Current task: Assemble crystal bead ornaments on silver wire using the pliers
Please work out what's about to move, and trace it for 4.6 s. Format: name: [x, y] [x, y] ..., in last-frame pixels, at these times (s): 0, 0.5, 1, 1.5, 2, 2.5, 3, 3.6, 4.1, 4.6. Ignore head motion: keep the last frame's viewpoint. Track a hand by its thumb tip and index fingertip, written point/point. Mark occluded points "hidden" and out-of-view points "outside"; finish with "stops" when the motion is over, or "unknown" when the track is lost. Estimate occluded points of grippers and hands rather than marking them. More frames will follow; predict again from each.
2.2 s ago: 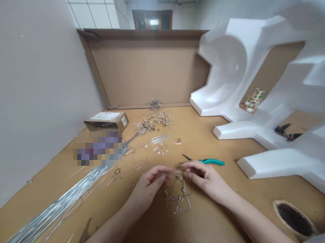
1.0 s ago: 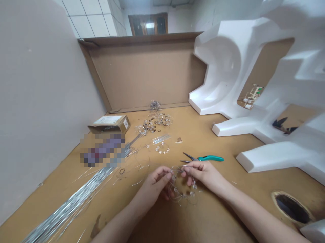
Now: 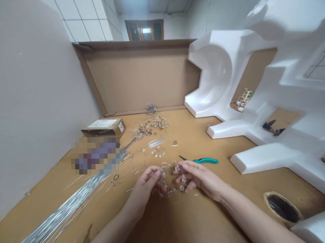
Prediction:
crystal bead and silver wire ring ornament: [173, 181] [177, 189] [175, 189] [176, 191] [177, 191] [177, 191] [176, 191] [174, 188] [178, 204] [176, 204]
left hand: [162, 171]/[162, 173] [167, 175]/[167, 180] [167, 174]/[167, 180] [166, 174]/[168, 179] [166, 174]/[168, 178] [166, 174]/[167, 179] [165, 175]/[167, 178] [166, 173]/[164, 178] [173, 184]/[172, 181] [177, 185]/[172, 188]
right hand: [184, 165]/[177, 167] [181, 170]/[181, 174] [182, 172]/[179, 175] [182, 172]/[180, 175] [183, 172]/[180, 176] [182, 172]/[179, 175] [182, 172]/[179, 176] [182, 169]/[179, 174] [177, 182]/[177, 182] [175, 184]/[175, 183]

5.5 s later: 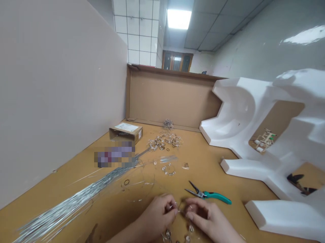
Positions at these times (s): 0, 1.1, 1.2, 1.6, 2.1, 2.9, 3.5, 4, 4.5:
crystal bead and silver wire ring ornament: [179, 229] hidden hidden hidden hidden outside [184, 241] [185, 241] [189, 237]
short silver wire piece: hidden hidden hidden hidden [175, 160] [183, 195] [184, 204] [182, 202] hidden
right hand: [187, 211]/[183, 205] [172, 172]/[172, 168] [174, 167]/[175, 163] [171, 163]/[171, 158] [177, 168]/[177, 164] [183, 198]/[187, 200] [187, 208]/[188, 210] [184, 212]/[185, 213] [181, 214]/[181, 199]

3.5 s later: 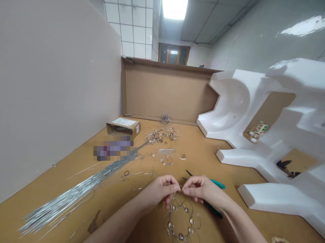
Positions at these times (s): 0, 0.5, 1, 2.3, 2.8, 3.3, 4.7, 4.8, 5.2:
teal-handled needle-nose pliers: [209, 192] [209, 192] [209, 192] [202, 192] [202, 193] [209, 198] [205, 205] [206, 205] [207, 207]
left hand: [180, 186]/[178, 190] [180, 183]/[175, 187] [184, 190]/[178, 192] [178, 186]/[169, 187] [179, 189]/[169, 189] [180, 187]/[175, 190] [181, 189]/[169, 195] stops
right hand: [184, 191]/[184, 193] [181, 195]/[182, 196] [179, 197]/[178, 185] [214, 193]/[207, 183] [216, 193]/[207, 184] [230, 216]/[222, 211] [215, 200]/[202, 189] stops

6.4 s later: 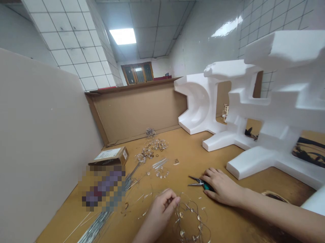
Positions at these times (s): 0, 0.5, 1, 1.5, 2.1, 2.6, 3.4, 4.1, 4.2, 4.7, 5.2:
crystal bead and silver wire ring ornament: [189, 221] [190, 222] [194, 213] [184, 201] [178, 201] [182, 204] [186, 211] [181, 218] [181, 215] [181, 204] [182, 202]
left hand: [178, 197]/[174, 209] [179, 198]/[179, 207] [181, 209]/[181, 215] [174, 188]/[174, 194] [172, 186]/[172, 193] [174, 187]/[175, 194] [180, 198]/[183, 191] [173, 192]/[175, 196] [171, 190]/[171, 193] [170, 189]/[170, 191] [170, 193]/[174, 194]
right hand: [206, 190]/[199, 182] [179, 193]/[181, 201] [186, 181]/[188, 186] [189, 169]/[190, 175] [189, 170]/[190, 176] [184, 187]/[185, 192] [183, 194]/[185, 199] [183, 191]/[181, 186] [183, 198]/[180, 190] [188, 200]/[187, 198] [184, 192]/[185, 196]

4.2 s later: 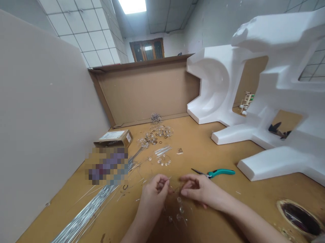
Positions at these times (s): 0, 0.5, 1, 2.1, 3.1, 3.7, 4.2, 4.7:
crystal bead and silver wire ring ornament: [178, 208] [179, 197] [181, 196] [185, 208] [185, 205] [185, 204] [181, 205] [180, 207]
left hand: [170, 181]/[170, 184] [169, 181]/[168, 182] [168, 184]/[173, 186] [172, 190]/[174, 200] [172, 189]/[176, 194] [175, 187]/[178, 193] [175, 186]/[176, 192] [173, 182]/[174, 188]
right hand: [183, 192]/[180, 182] [188, 194]/[187, 191] [184, 186]/[185, 190] [186, 193]/[180, 188] [187, 191]/[180, 187] [183, 190]/[185, 194] [185, 194]/[182, 195] [187, 195]/[184, 194]

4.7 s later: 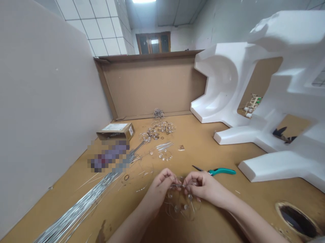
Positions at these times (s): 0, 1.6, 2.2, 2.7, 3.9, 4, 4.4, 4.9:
crystal bead and silver wire ring ornament: [180, 200] [169, 216] [174, 222] [173, 220] [187, 199] [187, 199] [184, 201] [183, 205]
teal-handled needle-nose pliers: [212, 172] hidden [212, 199] [215, 202] hidden hidden [228, 189] [211, 197]
left hand: [175, 176]/[175, 182] [176, 184]/[174, 188] [180, 189]/[179, 194] [181, 191]/[180, 197] [180, 184]/[180, 189] [180, 184]/[180, 188] [181, 180]/[180, 185] [185, 181]/[183, 186]

